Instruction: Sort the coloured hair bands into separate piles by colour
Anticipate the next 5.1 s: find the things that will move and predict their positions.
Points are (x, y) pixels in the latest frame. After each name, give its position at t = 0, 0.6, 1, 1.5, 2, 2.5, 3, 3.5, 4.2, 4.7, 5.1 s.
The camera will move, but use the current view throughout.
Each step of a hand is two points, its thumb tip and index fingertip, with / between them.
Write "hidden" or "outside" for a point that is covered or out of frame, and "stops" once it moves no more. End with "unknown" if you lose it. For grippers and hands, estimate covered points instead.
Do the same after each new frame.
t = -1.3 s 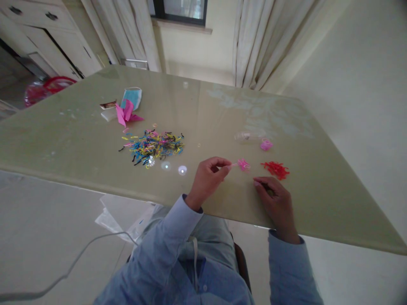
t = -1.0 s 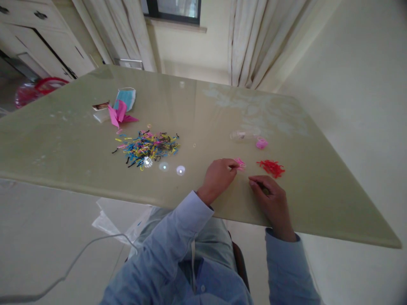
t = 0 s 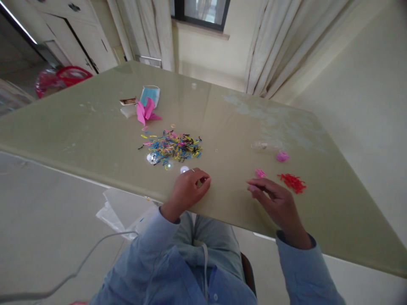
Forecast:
pink hair band: hidden hidden (184, 143) (205, 145) (250, 182) (260, 183) (266, 184) stops
left hand: (208, 179)/(209, 182) (205, 174)/(207, 177) (205, 173)/(207, 177) (203, 173)/(205, 176) (203, 172)/(202, 175) (203, 173)/(202, 175) (204, 173)/(203, 176) (187, 155)/(188, 153) (181, 143)/(180, 145) (181, 144)/(182, 146) (178, 144)/(179, 143)
right hand: (250, 188)/(247, 185) (184, 143)/(182, 145) (185, 142)/(185, 146) (203, 144)/(205, 148) (252, 183)/(247, 188) (263, 189)/(259, 191) (269, 184)/(267, 186) (270, 191)/(266, 191) stops

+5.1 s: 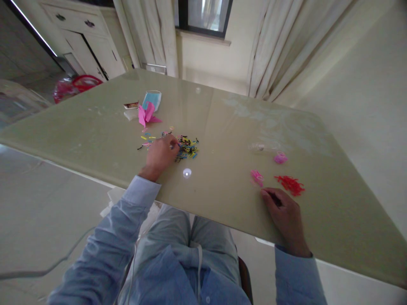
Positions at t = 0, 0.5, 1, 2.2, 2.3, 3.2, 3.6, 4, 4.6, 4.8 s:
pink hair band: hidden hidden hidden (178, 143) (179, 143) (180, 142) (182, 144) (178, 141) (207, 159) (220, 163)
left hand: (175, 144)/(177, 144) (178, 144)/(181, 140) (179, 144)/(180, 143) (177, 145)/(178, 145) (178, 146)/(179, 145) (180, 144)/(180, 144) (178, 143)/(179, 143) (177, 140)/(176, 138) (209, 160)/(208, 155) (221, 164)/(219, 162)
right hand: (264, 192)/(262, 193) (264, 192)/(262, 193) (264, 192)/(262, 192) (264, 192)/(263, 193) (263, 192)/(263, 193) (189, 154)/(188, 148) (185, 147)/(182, 147) (186, 150)/(183, 148) (228, 196)/(222, 194) (228, 194)/(222, 193)

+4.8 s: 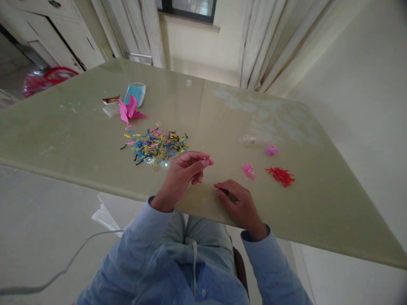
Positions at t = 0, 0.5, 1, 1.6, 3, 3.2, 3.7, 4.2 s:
pink hair band: (208, 160) (238, 164) (248, 166) hidden hidden hidden hidden hidden
pink hair band: hidden hidden hidden hidden (172, 133) (175, 132) (184, 136) (212, 177)
left hand: (210, 161)/(208, 158) (241, 165)/(237, 165) (245, 166)/(249, 165) (216, 164)/(219, 166) (199, 170)/(204, 172) stops
right hand: (219, 191)/(213, 189) (218, 192)/(211, 190) (217, 191)/(213, 194) (218, 190)/(213, 188) (173, 131)/(172, 133) (175, 131)/(175, 132) (183, 134)/(186, 134) (218, 177)/(218, 175)

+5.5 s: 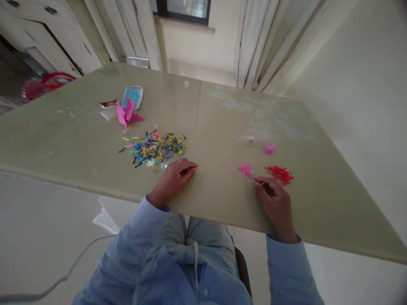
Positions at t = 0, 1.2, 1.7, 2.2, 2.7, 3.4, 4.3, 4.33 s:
pink hair band: hidden hidden (164, 148) (168, 148) (192, 147) (246, 169) hidden hidden
left hand: (195, 168)/(198, 169) (165, 155)/(168, 155) (164, 154)/(166, 156) (167, 151)/(167, 151) (192, 150)/(193, 155) (243, 171)/(241, 174) (220, 171)/(221, 172) (220, 171)/(221, 172)
right hand: (256, 182)/(253, 180) (252, 183)/(250, 182) (252, 183)/(250, 183) (252, 184)/(250, 182) (252, 184)/(249, 182) (253, 184)/(248, 182) (240, 171)/(237, 170) (234, 168)/(232, 168)

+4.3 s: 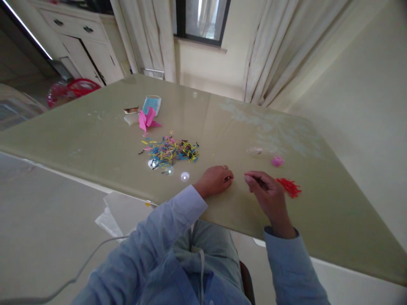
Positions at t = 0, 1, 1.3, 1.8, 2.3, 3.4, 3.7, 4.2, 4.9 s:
pink hair band: hidden hidden hidden (189, 142) (189, 147) (200, 141) (224, 154) (240, 178) (259, 180)
right hand: (247, 177)/(244, 176) (195, 151)/(192, 154) (193, 149)/(192, 152) (192, 145)/(189, 147) (190, 149)/(189, 150) (200, 139)/(201, 139) (227, 155)/(226, 155) (243, 181)/(237, 177) (260, 180)/(259, 178)

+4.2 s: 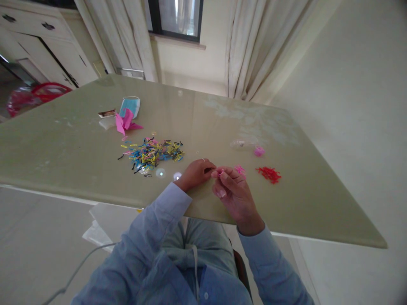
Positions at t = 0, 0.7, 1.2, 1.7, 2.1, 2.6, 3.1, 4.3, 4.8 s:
pink hair band: (219, 171) (242, 171) hidden hidden hidden hidden hidden hidden hidden
pink hair band: (128, 152) (128, 152) (128, 152) (127, 152) (125, 151) (123, 148) (171, 161) (238, 169) hidden
left hand: (214, 171)/(215, 175) (212, 171)/(215, 171) (200, 174)/(205, 174) (130, 152)/(133, 148) (126, 152)/(128, 152) (121, 147)/(125, 148) (170, 160)/(171, 157) (236, 166)/(239, 167) (232, 168)/(235, 168)
right hand: (222, 173)/(218, 171) (243, 171)/(243, 169) (257, 182)/(256, 179) (254, 184)/(253, 182) stops

